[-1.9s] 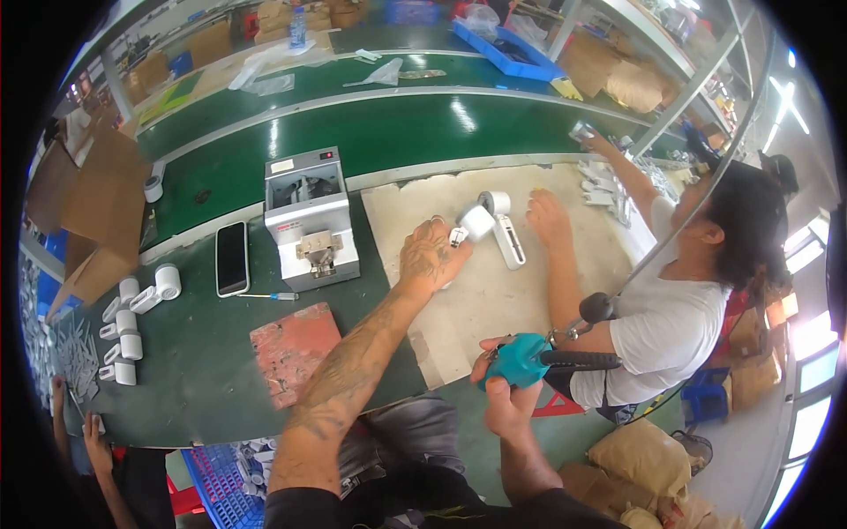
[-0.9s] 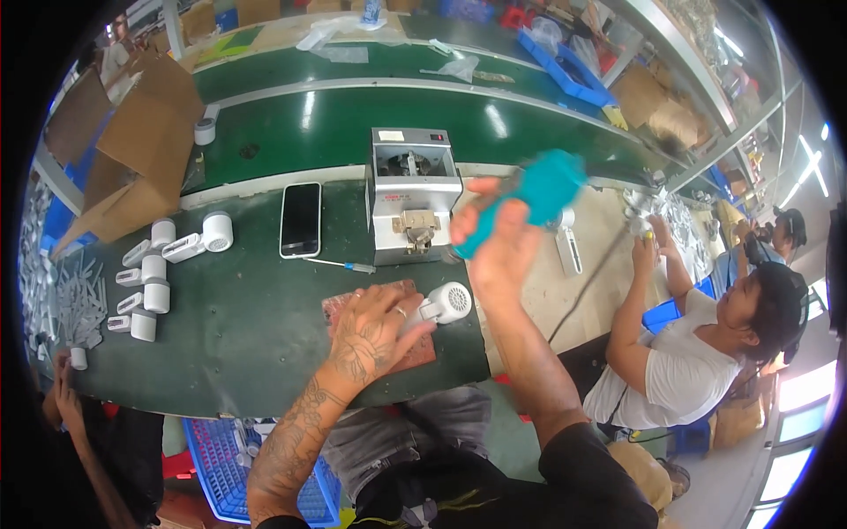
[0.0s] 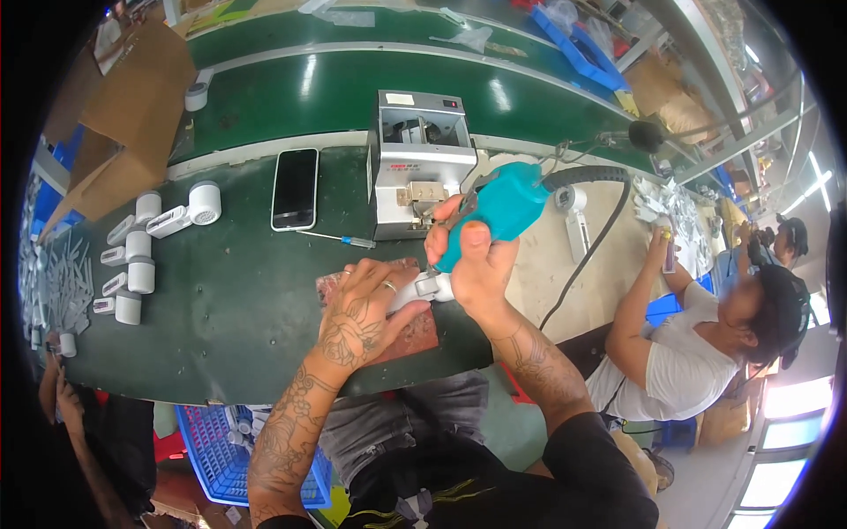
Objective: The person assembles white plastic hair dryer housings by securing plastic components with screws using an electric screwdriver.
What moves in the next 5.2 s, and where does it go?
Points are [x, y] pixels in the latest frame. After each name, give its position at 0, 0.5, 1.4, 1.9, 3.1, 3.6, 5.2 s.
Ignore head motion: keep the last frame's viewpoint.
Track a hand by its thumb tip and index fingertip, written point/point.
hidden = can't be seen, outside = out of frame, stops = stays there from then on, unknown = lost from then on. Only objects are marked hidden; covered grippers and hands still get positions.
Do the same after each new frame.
teal electric screwdriver: [500, 212] [481, 200] [517, 231] [513, 239] [577, 342] [548, 339] [488, 151]
white plastic dryer housing: [426, 288] [422, 286] [425, 283] [422, 285] [245, 337] [122, 329] [125, 318]
white plastic dryer housing: [574, 218] [574, 218] [574, 218] [574, 218] [574, 218] [574, 218] [437, 287]
left hand: [423, 309]/[412, 276] [422, 304]/[410, 273] [407, 293]/[411, 266] [405, 292]/[410, 265] [227, 371]/[218, 349] [158, 306]/[147, 281] [413, 292]/[414, 276]
right hand: [474, 228]/[440, 213] [454, 218]/[431, 218] [494, 255]/[453, 230] [482, 263]/[451, 252] [577, 370]/[528, 328] [539, 357]/[503, 321] [455, 154]/[437, 154]

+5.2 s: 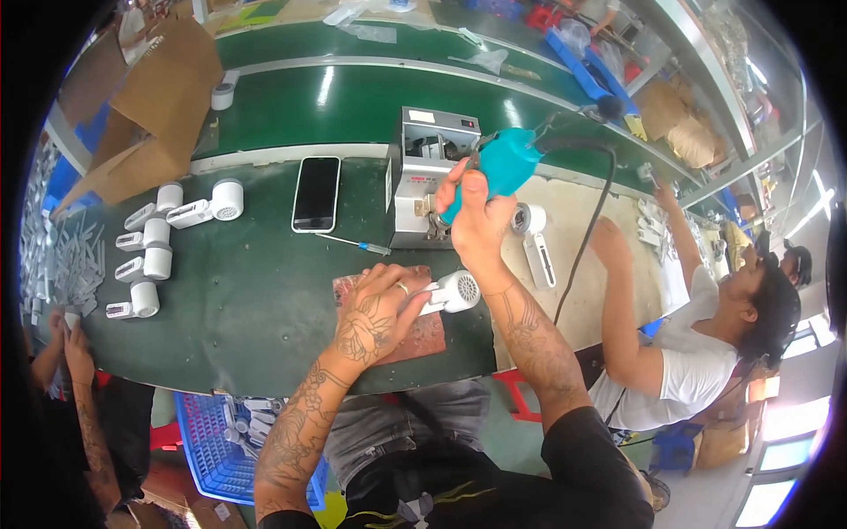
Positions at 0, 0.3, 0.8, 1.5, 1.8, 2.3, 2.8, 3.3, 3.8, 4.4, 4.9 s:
teal electric screwdriver: [498, 169] [517, 203] [497, 222] [501, 173] [532, 201] [515, 251] [556, 251] [543, 253] [533, 252] stops
white plastic dryer housing: [445, 295] [442, 284] [434, 286] [444, 292] [447, 289] [435, 294] [438, 310] [194, 358] [86, 376] stops
left hand: [423, 298]/[424, 283] [418, 296]/[420, 281] [419, 298]/[417, 284] [421, 295]/[422, 284] [420, 296]/[421, 280] [423, 308]/[423, 285] [437, 329]/[439, 300] [196, 356]/[195, 334] [100, 328]/[94, 302] [121, 309]/[121, 300] [190, 248]/[172, 226]
right hand: [468, 171]/[452, 171] [481, 209]/[453, 209] [465, 240]/[443, 236] [476, 175]/[456, 173] [495, 204]/[465, 207] [488, 267]/[457, 259] [554, 256]/[505, 244] [527, 254]/[509, 234] [521, 260]/[504, 236] stops

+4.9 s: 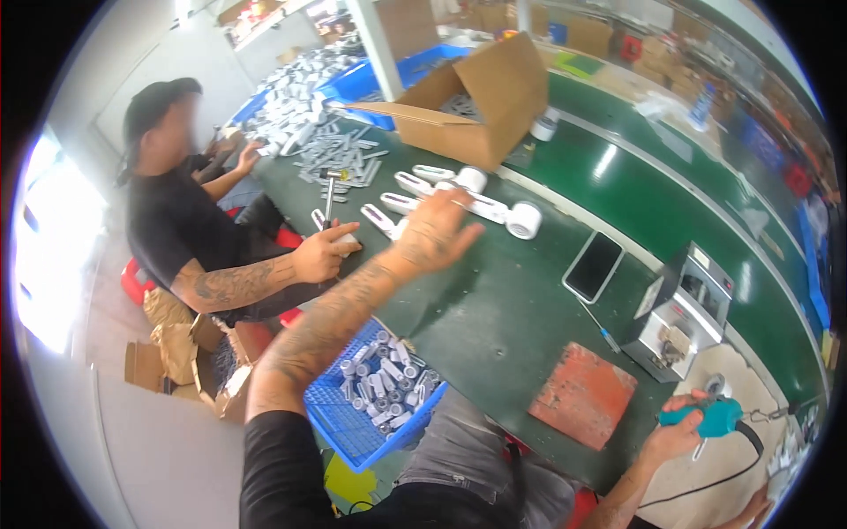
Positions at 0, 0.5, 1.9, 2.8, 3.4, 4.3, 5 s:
white plastic dryer housing: [386, 224] [386, 224] [386, 224] [394, 224] [405, 238] [439, 265] [427, 287]
white plastic dryer housing: [508, 216] [508, 216] [458, 268] [354, 244] stops
left hand: [475, 229]/[472, 202] [452, 217]/[439, 185] [465, 315]/[487, 262] [361, 201]/[376, 188] [388, 221]/[392, 202] [442, 266]/[435, 246] [385, 309]/[382, 289]

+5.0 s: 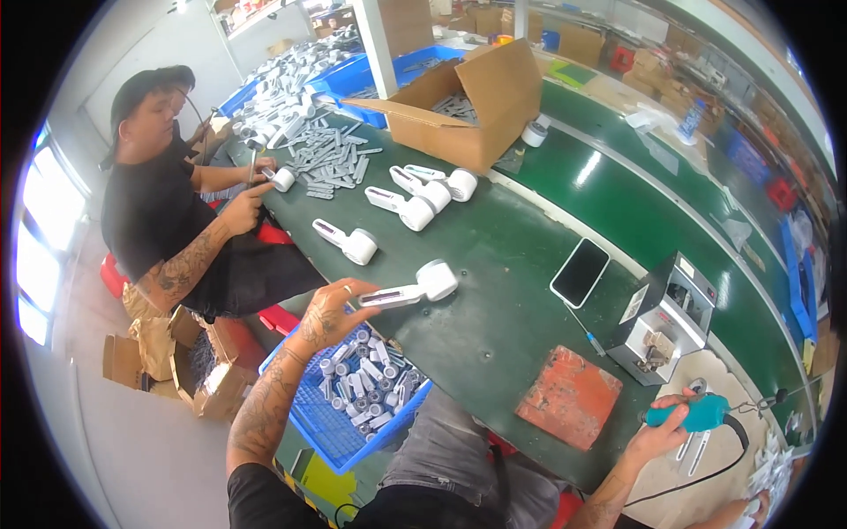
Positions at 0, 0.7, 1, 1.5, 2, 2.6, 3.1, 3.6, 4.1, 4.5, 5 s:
teal electric screwdriver: [693, 413] [695, 411] [691, 413] [692, 413] [694, 415] [689, 413] [689, 418] [669, 474] [660, 523] [694, 494] [726, 352]
white plastic dryer housing: [416, 287] [438, 293] [403, 254] [362, 220] stops
white plastic dryer housing: [447, 181] [447, 181] [447, 181] [447, 181] [453, 180] [427, 177] [437, 176] stops
white plastic dryer housing: [686, 443] [686, 443] [686, 443] [686, 443] [686, 443] [686, 443] [686, 443] [686, 443] [701, 409] [644, 418] [630, 402]
left hand: [374, 309]/[372, 289] [456, 326]/[454, 289] [417, 282]/[412, 248] [442, 212]/[424, 180] [468, 198]/[449, 173] [441, 198]/[429, 166] [422, 210]/[398, 185] [630, 362]/[630, 343] [685, 423]/[677, 401] [605, 417]/[616, 400] [604, 409]/[616, 388]
right hand: [687, 406]/[687, 388] [686, 405]/[688, 388] [685, 406]/[684, 388] [682, 405]/[684, 389] [685, 407]/[687, 391] [680, 407]/[681, 391] [678, 411]/[681, 394] [655, 467]/[659, 447] [645, 516]/[661, 497] [686, 499]/[661, 470] [713, 348]/[696, 329]

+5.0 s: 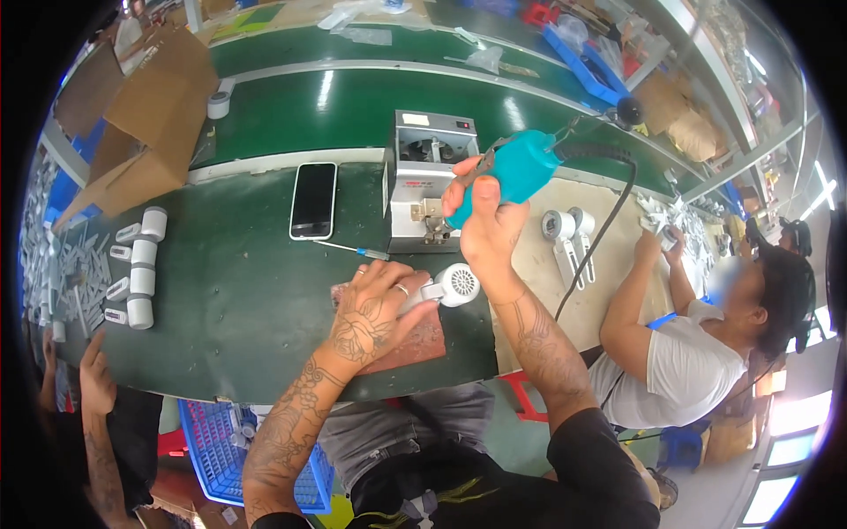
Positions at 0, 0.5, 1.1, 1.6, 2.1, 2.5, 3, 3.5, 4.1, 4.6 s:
teal electric screwdriver: [513, 172] [510, 195] [483, 214] [513, 172] [524, 206] [496, 233] [529, 256] [597, 345] [595, 366] [574, 342]
white plastic dryer housing: [442, 288] [434, 288] [423, 289] [437, 287] [437, 289] [422, 291] [436, 299] [177, 311] [167, 318] [167, 318]
white plastic dryer housing: [565, 243] [565, 243] [565, 243] [565, 243] [565, 243] [565, 243] [565, 243] [565, 243] [544, 225] [523, 279]
left hand: [428, 307]/[424, 279] [426, 310]/[417, 278] [427, 309]/[414, 281] [418, 300]/[419, 277] [417, 298]/[421, 276] [415, 300]/[418, 277] [424, 313]/[429, 284] [158, 329]/[158, 294] [574, 253]/[545, 242] [501, 287]/[496, 269]
right hand: [486, 182]/[461, 171] [472, 202]/[448, 204] [446, 232]/[433, 232] [481, 177]/[460, 169] [482, 212]/[457, 210] [468, 247]/[442, 243] [504, 267]/[468, 259] [605, 362]/[560, 328] [575, 383]/[560, 344] [567, 362]/[532, 330]

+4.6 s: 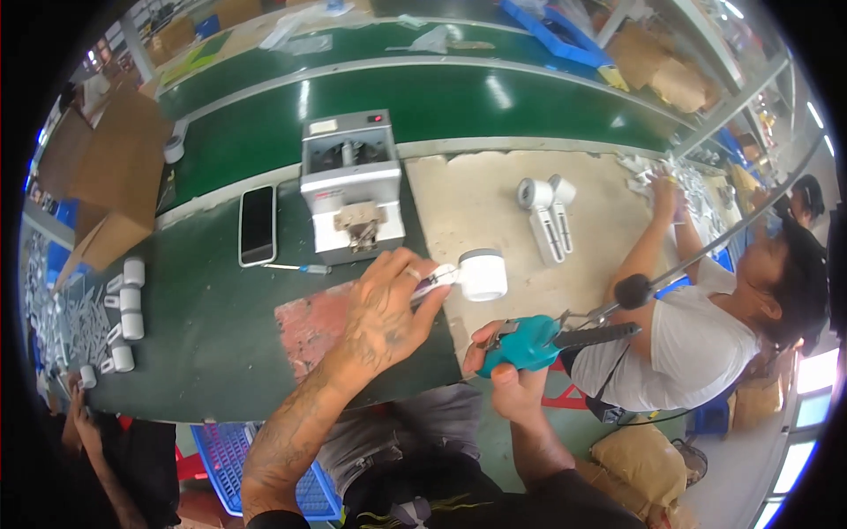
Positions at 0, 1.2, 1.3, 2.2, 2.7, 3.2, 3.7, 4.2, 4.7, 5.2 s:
teal electric screwdriver: [524, 346] [415, 265] [414, 264] [432, 179] [386, 158] [383, 218] [385, 222] [382, 162] [402, 235] [406, 248]
white plastic dryer housing: [463, 276] [367, 330] [367, 329] [378, 316] [373, 308] [357, 313] [356, 312] [363, 308] [354, 311] [353, 310]
left hand: [440, 288]/[431, 269] [374, 337]/[356, 319] [374, 337]/[356, 321] [368, 321]/[360, 302] [374, 329]/[361, 297] [368, 328]/[353, 298] [370, 327]/[350, 300] [360, 320]/[356, 291] stops
right hand: [506, 376]/[480, 333] [380, 305]/[360, 258] [380, 305]/[360, 257] [394, 199]/[377, 186] [346, 177]/[347, 180] [345, 247]/[344, 232] [345, 254]/[347, 249] [344, 180]/[347, 178] [360, 267]/[356, 248] [365, 281]/[366, 268]

